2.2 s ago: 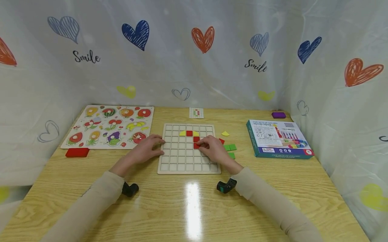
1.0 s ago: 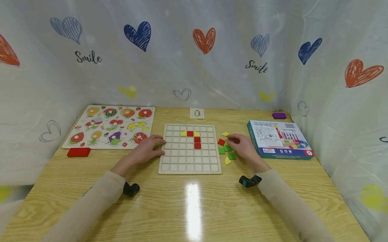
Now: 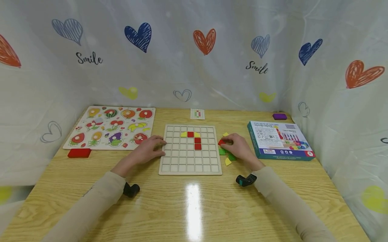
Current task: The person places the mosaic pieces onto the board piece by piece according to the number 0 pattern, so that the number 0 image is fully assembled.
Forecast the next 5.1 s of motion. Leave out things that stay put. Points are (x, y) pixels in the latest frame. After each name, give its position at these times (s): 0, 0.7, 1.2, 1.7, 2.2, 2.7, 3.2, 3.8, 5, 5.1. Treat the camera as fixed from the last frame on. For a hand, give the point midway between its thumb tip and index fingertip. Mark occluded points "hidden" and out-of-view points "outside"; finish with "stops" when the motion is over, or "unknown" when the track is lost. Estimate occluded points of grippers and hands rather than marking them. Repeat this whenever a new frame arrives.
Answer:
red square mosaic tile: (222, 143) (230, 144) (229, 143) (229, 143) (221, 147) (206, 152) (200, 153) stops
right hand: (220, 143) (229, 144) (228, 143) (227, 143) (219, 147) (204, 151) (198, 153) stops

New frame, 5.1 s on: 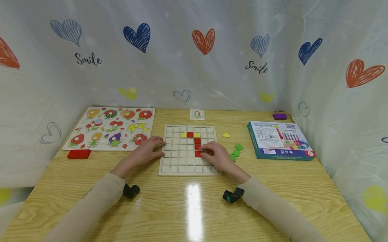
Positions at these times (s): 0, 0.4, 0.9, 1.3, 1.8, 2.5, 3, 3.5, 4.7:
yellow quarter-circle mosaic tile: (228, 162) (228, 162) (228, 162) (228, 160) (227, 163) (232, 166) (232, 168) (219, 162) (198, 162)
right hand: (199, 152) (216, 145) (226, 156) (225, 160) (224, 163) (226, 169) (227, 169) (215, 162) (196, 163)

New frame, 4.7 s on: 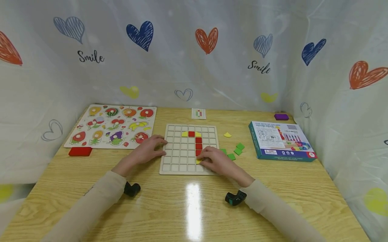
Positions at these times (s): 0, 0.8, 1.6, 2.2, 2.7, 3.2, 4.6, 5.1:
green square mosaic tile: (232, 157) (232, 157) (232, 157) (232, 157) (232, 158) (232, 160) (192, 160) (192, 160)
right hand: (197, 162) (196, 161) (205, 157) (232, 158) (230, 158) (230, 160) (191, 160) (190, 161)

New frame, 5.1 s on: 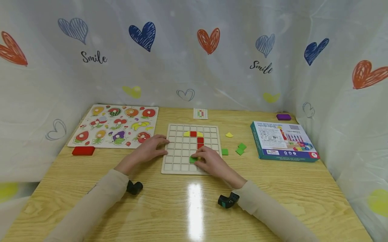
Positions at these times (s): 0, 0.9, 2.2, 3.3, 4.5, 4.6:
yellow quarter-circle mosaic tile: (229, 135) (229, 135) (228, 136) (202, 146) (185, 158) (185, 158)
right hand: (191, 161) (231, 142) (226, 135) (200, 147) (183, 160) (183, 160)

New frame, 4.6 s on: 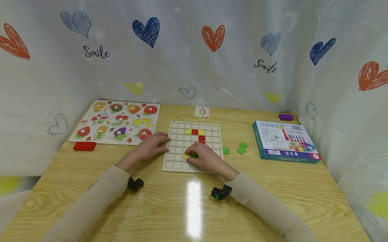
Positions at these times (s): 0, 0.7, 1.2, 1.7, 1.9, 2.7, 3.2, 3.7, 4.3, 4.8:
green square mosaic tile: (226, 151) (226, 151) (226, 151) (227, 150) (227, 150) (226, 151) (227, 151) (227, 149) (205, 140) (189, 137)
right hand: (184, 158) (195, 154) (225, 151) (226, 151) (226, 150) (226, 152) (226, 151) (226, 149) (203, 141) (188, 137)

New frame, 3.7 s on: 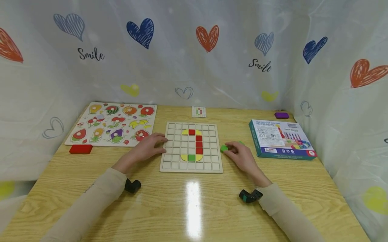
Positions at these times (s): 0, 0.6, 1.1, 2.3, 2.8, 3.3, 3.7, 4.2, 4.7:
green square mosaic tile: (224, 148) (201, 140) (186, 137) stops
right hand: (223, 148) (200, 140) (185, 137) (201, 138) (237, 149) (237, 150) (239, 150) (236, 151) (231, 151)

